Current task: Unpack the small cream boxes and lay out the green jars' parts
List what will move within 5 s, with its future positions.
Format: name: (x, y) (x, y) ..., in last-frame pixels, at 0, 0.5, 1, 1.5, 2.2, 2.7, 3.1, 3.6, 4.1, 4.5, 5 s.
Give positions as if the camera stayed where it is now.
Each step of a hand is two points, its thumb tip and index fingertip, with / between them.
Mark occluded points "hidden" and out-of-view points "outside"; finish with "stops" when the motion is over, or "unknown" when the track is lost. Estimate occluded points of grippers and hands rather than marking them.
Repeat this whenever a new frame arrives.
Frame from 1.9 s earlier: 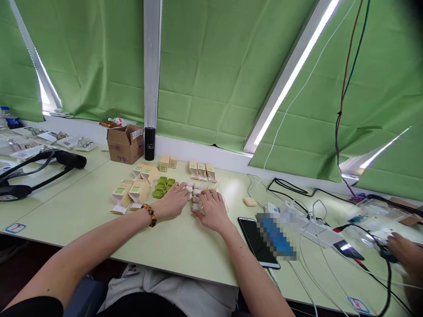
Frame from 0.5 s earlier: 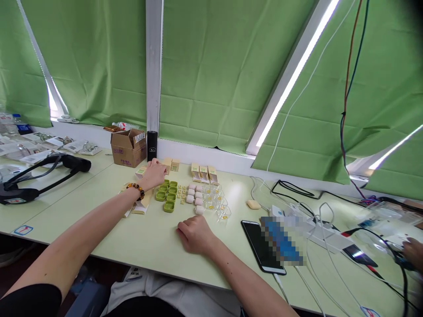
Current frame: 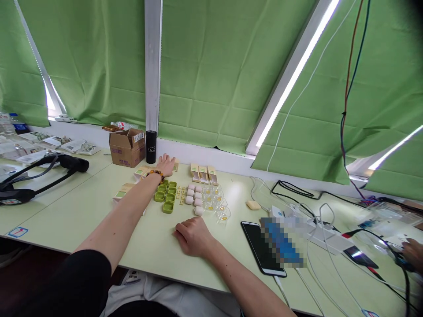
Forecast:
small cream box with green label: (175, 166) (178, 169) (186, 167) (188, 201) (197, 196) (179, 195) (185, 206) (187, 209) (187, 208) (188, 209) (190, 202)
left hand: (172, 170)/(174, 161) (177, 171)/(179, 166) (185, 166)/(184, 160) (179, 185)/(176, 184) (190, 213)/(188, 191) (183, 199)/(180, 188) (179, 209)/(186, 197) (182, 211)/(191, 202) (184, 210)/(194, 205) (181, 211)/(191, 202) (182, 209)/(188, 195)
right hand: (177, 233)/(182, 237) (175, 235)/(180, 236) (180, 225)/(182, 228) (197, 207)/(184, 202) (195, 206)/(205, 196) (199, 209)/(197, 202) (197, 209)/(200, 196) (194, 211)/(194, 199) (191, 215)/(193, 196) (197, 211)/(199, 195) (210, 201)/(215, 192)

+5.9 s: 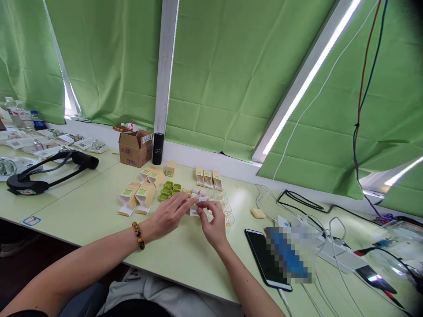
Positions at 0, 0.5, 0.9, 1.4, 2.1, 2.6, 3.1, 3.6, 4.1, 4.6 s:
small cream box with green label: (194, 205) (193, 203) (190, 199) (180, 186) (183, 189) (186, 191) (187, 188) stops
green jar cup: (192, 203) (196, 203) (198, 203) (193, 214) (187, 224) stops
clear plastic jar cover: hidden hidden (194, 204) (191, 220) (187, 228) stops
left hand: (183, 208)/(197, 197) (186, 210)/(201, 202) (177, 201)/(192, 190) (178, 192)/(176, 174) (175, 188)/(183, 191) (177, 187)/(182, 181) (183, 198)/(182, 184) (182, 201)/(181, 185) (183, 203)/(183, 186) (183, 196)/(186, 188)
right hand: (200, 209)/(198, 208) (197, 208)/(196, 210) (205, 201)/(205, 205) (197, 209)/(198, 212) (193, 208)/(192, 208) (190, 193)/(187, 198) (192, 190)/(191, 191) (187, 194)/(189, 191) (192, 191)/(191, 193) (193, 191)/(192, 194)

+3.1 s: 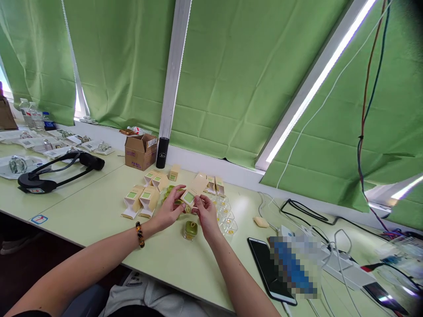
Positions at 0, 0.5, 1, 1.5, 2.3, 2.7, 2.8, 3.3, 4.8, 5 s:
small cream box with green label: (192, 193) (192, 193) (193, 194) (194, 193) (192, 194) (188, 211) (189, 211) (202, 195) hidden (196, 178)
left hand: (187, 203)/(187, 188) (186, 205)/(186, 190) (187, 208)/(187, 191) (187, 201)/(190, 193) (184, 198)/(183, 192) (181, 198)/(181, 201) (182, 199)/(182, 201) (192, 194)/(187, 201) unknown
right hand: (196, 195)/(195, 196) (192, 199)/(193, 196) (197, 197)/(195, 198) (198, 196)/(196, 199) (200, 200)/(199, 196) (201, 211)/(198, 209) (200, 212)/(197, 209) (203, 201)/(208, 195) (197, 213)/(194, 208) (202, 210)/(199, 205)

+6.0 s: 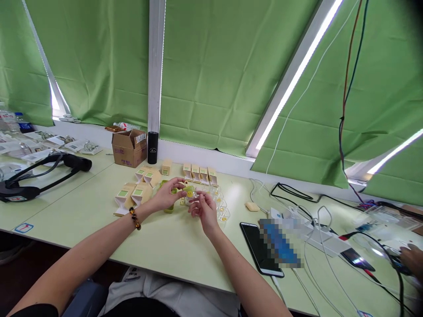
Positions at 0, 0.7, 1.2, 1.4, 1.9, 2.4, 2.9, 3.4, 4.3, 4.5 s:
green jar cup: (189, 191) (188, 194) (184, 201) (185, 199) (183, 201) (172, 188) stops
clear plastic jar cover: (188, 198) (187, 201) (192, 203) (191, 202) (187, 206) (193, 198) (192, 199) (201, 194) (216, 215) (215, 218)
left hand: (188, 194)/(186, 184) (182, 195)/(184, 190) (182, 203)/(188, 192) (180, 203)/(187, 191) (182, 195)/(181, 196) (171, 181)/(168, 186) stops
right hand: (200, 193)/(196, 194) (191, 200)/(194, 191) (189, 209)/(191, 198) (189, 207)/(193, 194) (193, 199)/(189, 198) (201, 199)/(195, 193) (198, 206)/(194, 191) (208, 191)/(205, 190) (216, 207)/(211, 209) (216, 214)/(212, 217)

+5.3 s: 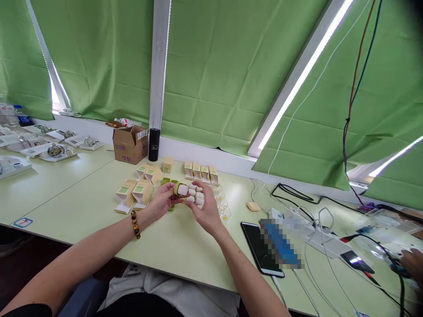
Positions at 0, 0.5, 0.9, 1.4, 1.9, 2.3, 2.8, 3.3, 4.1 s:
green jar cup: (180, 190) (186, 195) (193, 192) (190, 193) (191, 195) (191, 196) (190, 196) (190, 195) (207, 186)
white rounded jar insert: (183, 189) (188, 193) (189, 193) (186, 195) (187, 199) (186, 199) (187, 199) (184, 193) (177, 182)
left hand: (181, 187)/(177, 188) (188, 195)/(187, 194) (183, 200)/(190, 189) (182, 198)/(189, 190) (185, 201)/(193, 192) (185, 202)/(193, 193) (183, 200)/(191, 195) (182, 196)/(186, 190) (176, 182)/(175, 174)
right hand: (188, 201)/(193, 183) (184, 200)/(190, 188) (190, 198)/(194, 184) (189, 196)/(192, 190) (189, 197)/(186, 189) (189, 198)/(186, 190) (190, 197)/(185, 189) (186, 200)/(188, 189) (206, 188)/(211, 182)

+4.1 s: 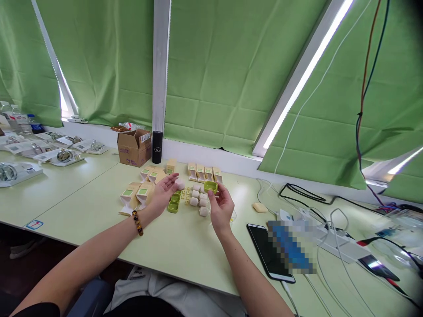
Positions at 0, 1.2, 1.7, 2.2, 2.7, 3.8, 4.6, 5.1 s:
green jar cup: (210, 188) (209, 188) (200, 192) (193, 197) (193, 197) (191, 200) (193, 199) (189, 198)
white rounded jar insert: (180, 184) (195, 209) stops
left hand: (179, 183)/(178, 176) (196, 205)/(195, 204) (183, 195)/(186, 193) (186, 201)/(189, 200) (185, 201)/(188, 202) (187, 197)/(188, 200) (191, 202)/(194, 189) (189, 202)/(191, 191)
right hand: (209, 190)/(214, 183) (209, 190)/(213, 183) (203, 196)/(203, 187) (192, 204)/(197, 191) (190, 204)/(195, 193) (190, 205)/(191, 193) (194, 206)/(194, 188) (198, 203)/(192, 195)

